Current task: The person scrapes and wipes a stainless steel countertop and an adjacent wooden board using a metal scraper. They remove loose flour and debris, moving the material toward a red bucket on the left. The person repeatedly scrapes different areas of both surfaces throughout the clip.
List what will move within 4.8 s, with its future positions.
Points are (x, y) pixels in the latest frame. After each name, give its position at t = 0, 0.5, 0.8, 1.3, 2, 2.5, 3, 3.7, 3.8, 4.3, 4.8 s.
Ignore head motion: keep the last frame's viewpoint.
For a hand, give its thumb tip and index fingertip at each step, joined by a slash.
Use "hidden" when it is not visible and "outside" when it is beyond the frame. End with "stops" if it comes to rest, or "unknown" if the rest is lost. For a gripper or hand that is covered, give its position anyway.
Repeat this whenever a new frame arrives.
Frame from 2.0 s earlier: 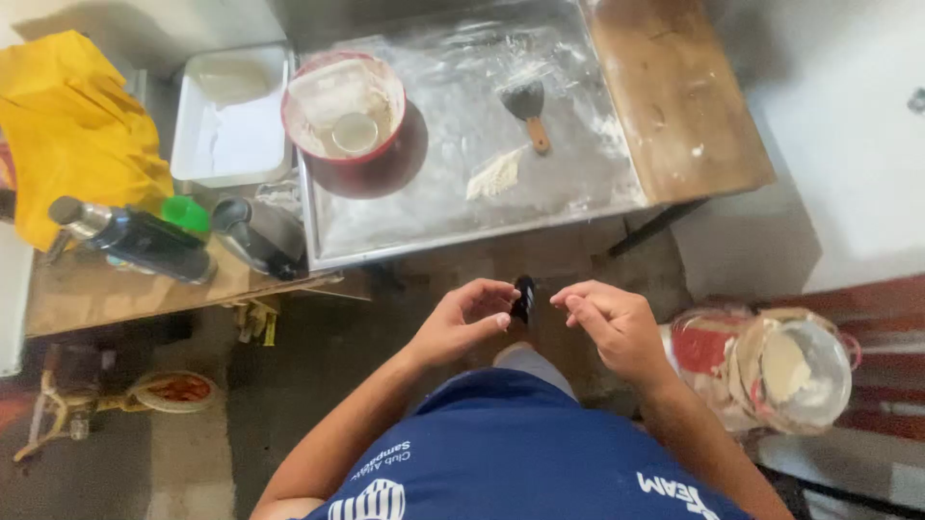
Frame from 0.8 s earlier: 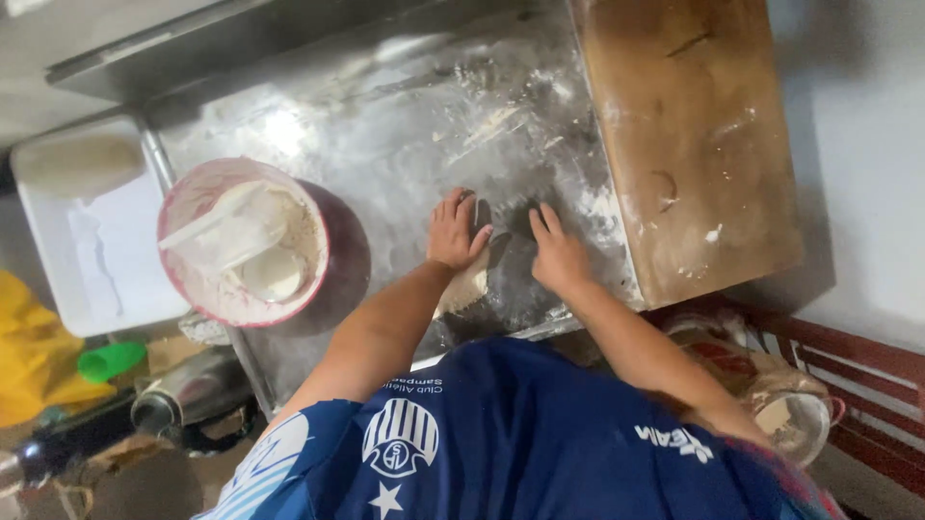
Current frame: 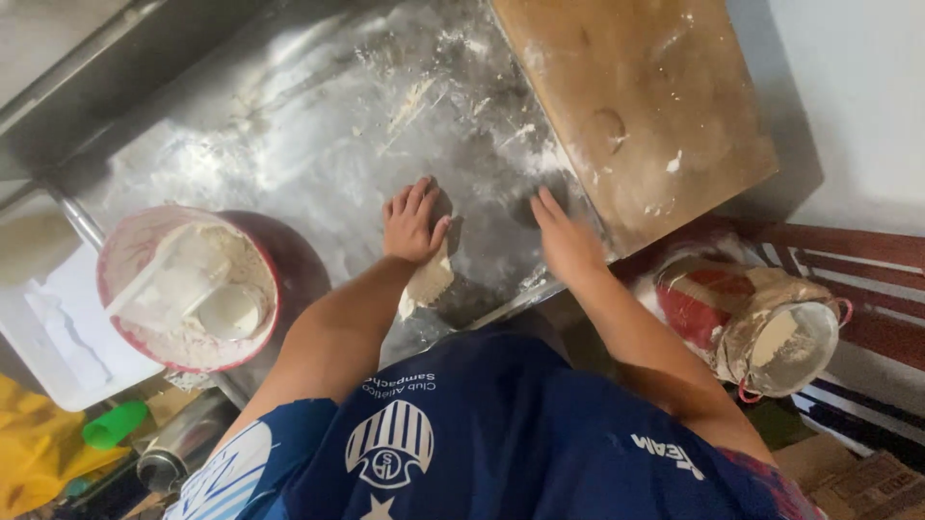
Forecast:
metal scraper with wooden handle: (546, 215) (560, 200) (523, 141) (580, 270) (589, 268) (621, 297) (626, 295) (626, 294) (614, 278) (573, 284) (572, 318)
left hand: (449, 219)/(437, 191) (450, 222)/(435, 193) (452, 225)/(437, 196) (455, 220)/(437, 187) (456, 225)/(439, 193) (457, 235)/(439, 202) (459, 237)/(444, 203) (463, 239)/(446, 207) stops
right hand: (555, 240)/(535, 201) (564, 233)/(541, 194) (536, 167)/(512, 134) (581, 303)/(567, 265) (586, 288)/(573, 256) (604, 317)/(593, 285) (598, 296)/(589, 279) (609, 314)/(595, 287) (598, 296)/(585, 266) (559, 297)/(550, 270) (566, 343)/(550, 314)

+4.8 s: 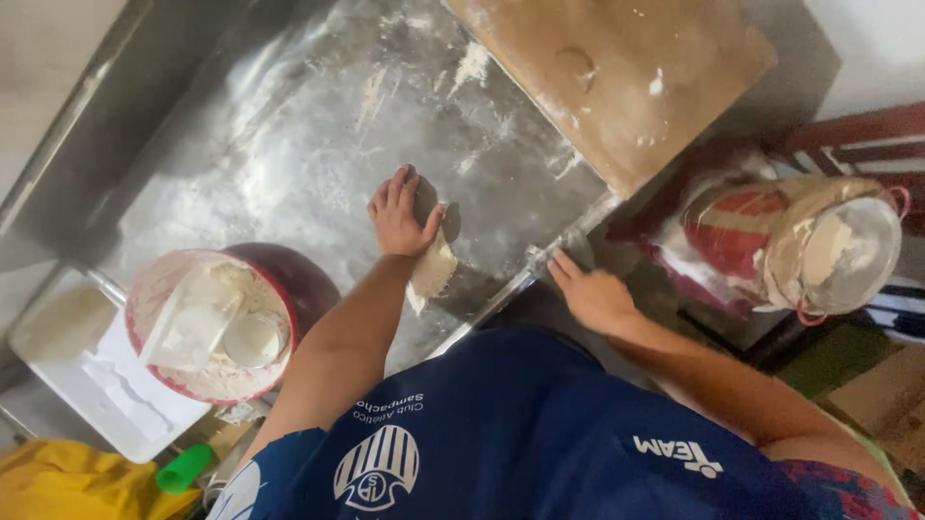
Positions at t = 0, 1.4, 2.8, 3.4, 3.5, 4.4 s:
metal scraper with wooden handle: (562, 261) (475, 87) (501, 95) (575, 203) (554, 178) (488, 144)
right hand: (571, 290)/(550, 264) (490, 122)/(455, 89) (520, 118)/(484, 73) (589, 233)/(560, 194) (564, 203)/(537, 169) (507, 166)/(472, 146)

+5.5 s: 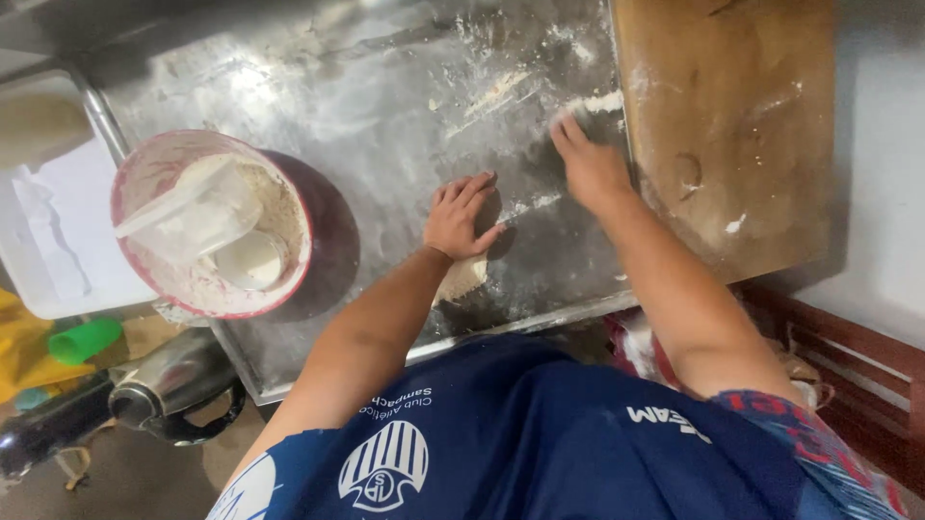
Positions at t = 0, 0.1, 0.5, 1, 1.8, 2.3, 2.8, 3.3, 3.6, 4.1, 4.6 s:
metal scraper with wooden handle: (574, 142) (573, 144) (571, 132) (549, 138) (511, 65) (580, 119) (562, 144) (460, 87) (571, 180) (546, 138) (623, 113)
left hand: (505, 228)/(493, 190) (504, 228)/(493, 190) (506, 227)/(493, 190) (505, 227)/(490, 188) (505, 211)/(480, 171) stops
right hand: (580, 163)/(554, 129) (583, 171)/(554, 136) (575, 155)/(550, 119) (558, 158)/(530, 123) (557, 64)/(497, 50) (594, 124)/(557, 110) (582, 147)/(543, 133) (486, 91)/(446, 71) (589, 194)/(553, 167) (554, 155)/(524, 123) (627, 145)/(600, 98)

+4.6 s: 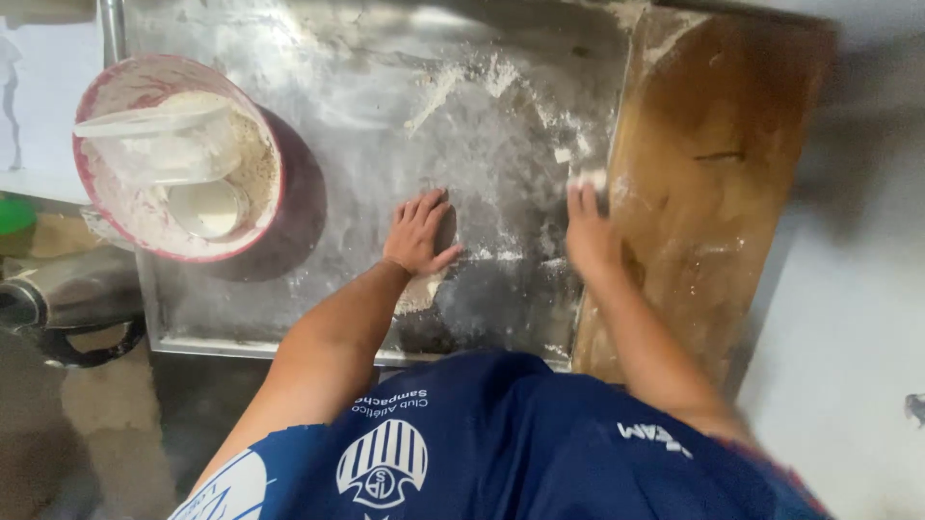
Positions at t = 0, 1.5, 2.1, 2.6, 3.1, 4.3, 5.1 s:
metal scraper with wooden handle: (584, 207) (599, 38) (597, 22) (570, 56) (577, 36) (568, 86) (578, 81)
left hand: (464, 251)/(448, 206) (461, 247)/(445, 209) (460, 246)/(446, 208) (462, 245)/(446, 208) (460, 247)/(447, 210) (472, 175)/(450, 151) (473, 168)/(456, 132)
right hand: (580, 234)/(569, 187) (607, 78)/(604, 30) (596, 54)/(597, 16) (578, 91)/(580, 88) (582, 74)/(584, 62) (561, 89)/(568, 81) (568, 97)/(575, 73)

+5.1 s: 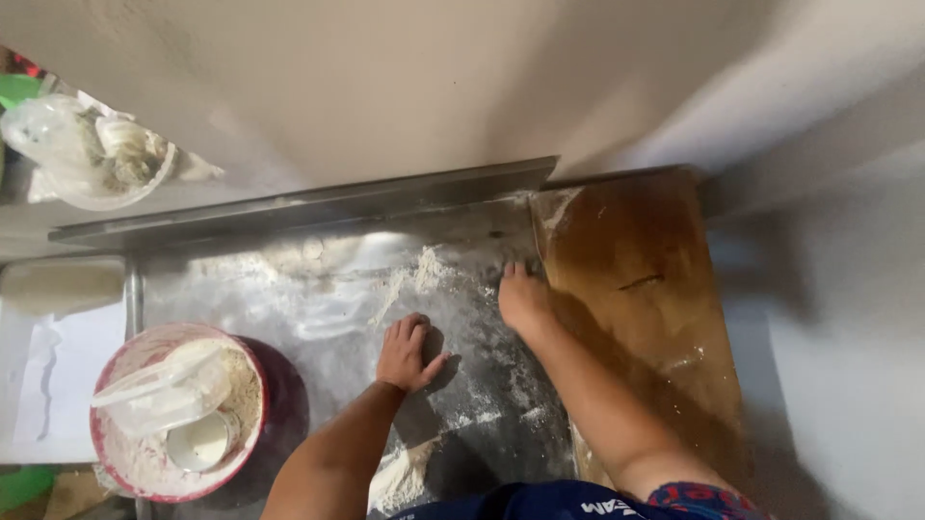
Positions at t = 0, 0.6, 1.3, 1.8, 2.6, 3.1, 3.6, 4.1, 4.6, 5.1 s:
metal scraper with wooden handle: (517, 274) (511, 257) (572, 191) (574, 240) (579, 319) (594, 402) (601, 465) (660, 516) outside outside
left hand: (448, 358)/(428, 331) (449, 359)/(428, 334) (445, 359)/(427, 336) (446, 365)/(425, 340) (449, 368)/(429, 342) (450, 363)/(431, 339) (479, 387)/(461, 359) (513, 419)/(499, 383) (507, 430)/(493, 393) (513, 426)/(487, 400)
right hand: (513, 287)/(514, 269) (503, 271)/(506, 278) (578, 211)/(580, 205) (551, 313)/(556, 296) (564, 329)/(583, 307) (593, 415)/(595, 392) (604, 497)/(603, 480) outside/(656, 507) outside outside

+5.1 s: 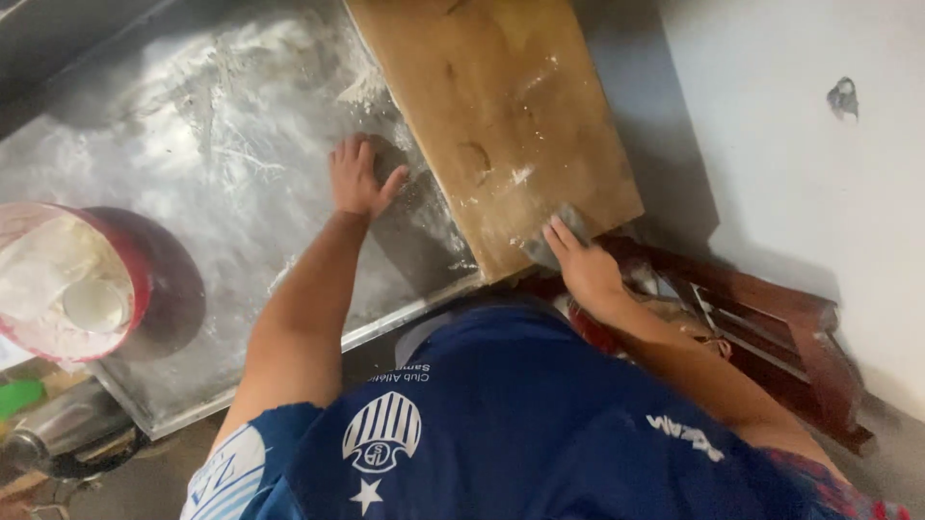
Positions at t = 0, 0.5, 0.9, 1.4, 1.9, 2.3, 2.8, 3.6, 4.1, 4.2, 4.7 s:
metal scraper with wooden handle: (561, 240) (564, 220) (593, 194) (561, 207) (576, 213) (599, 215) (580, 257) (552, 254) (547, 259) (544, 256) (552, 268)
left hand: (407, 171)/(375, 155) (485, 218)/(451, 181) (478, 215)/(451, 180) (480, 219)/(455, 181) (476, 217)/(457, 179) (443, 226)/(411, 176) (439, 234)/(415, 175) (441, 233)/(414, 175) (438, 236)/(414, 180) (439, 233)/(413, 176) (439, 242)/(414, 185)
right hand: (574, 259)/(546, 229) (577, 253)/(577, 181) (582, 202)/(610, 170) (550, 212)/(562, 190) (563, 223)/(584, 207) (585, 223)/(602, 206) (572, 256)/(593, 247) (546, 255)/(567, 251) (534, 255)/(561, 247) (535, 259)/(558, 252) (547, 267)/(570, 261)

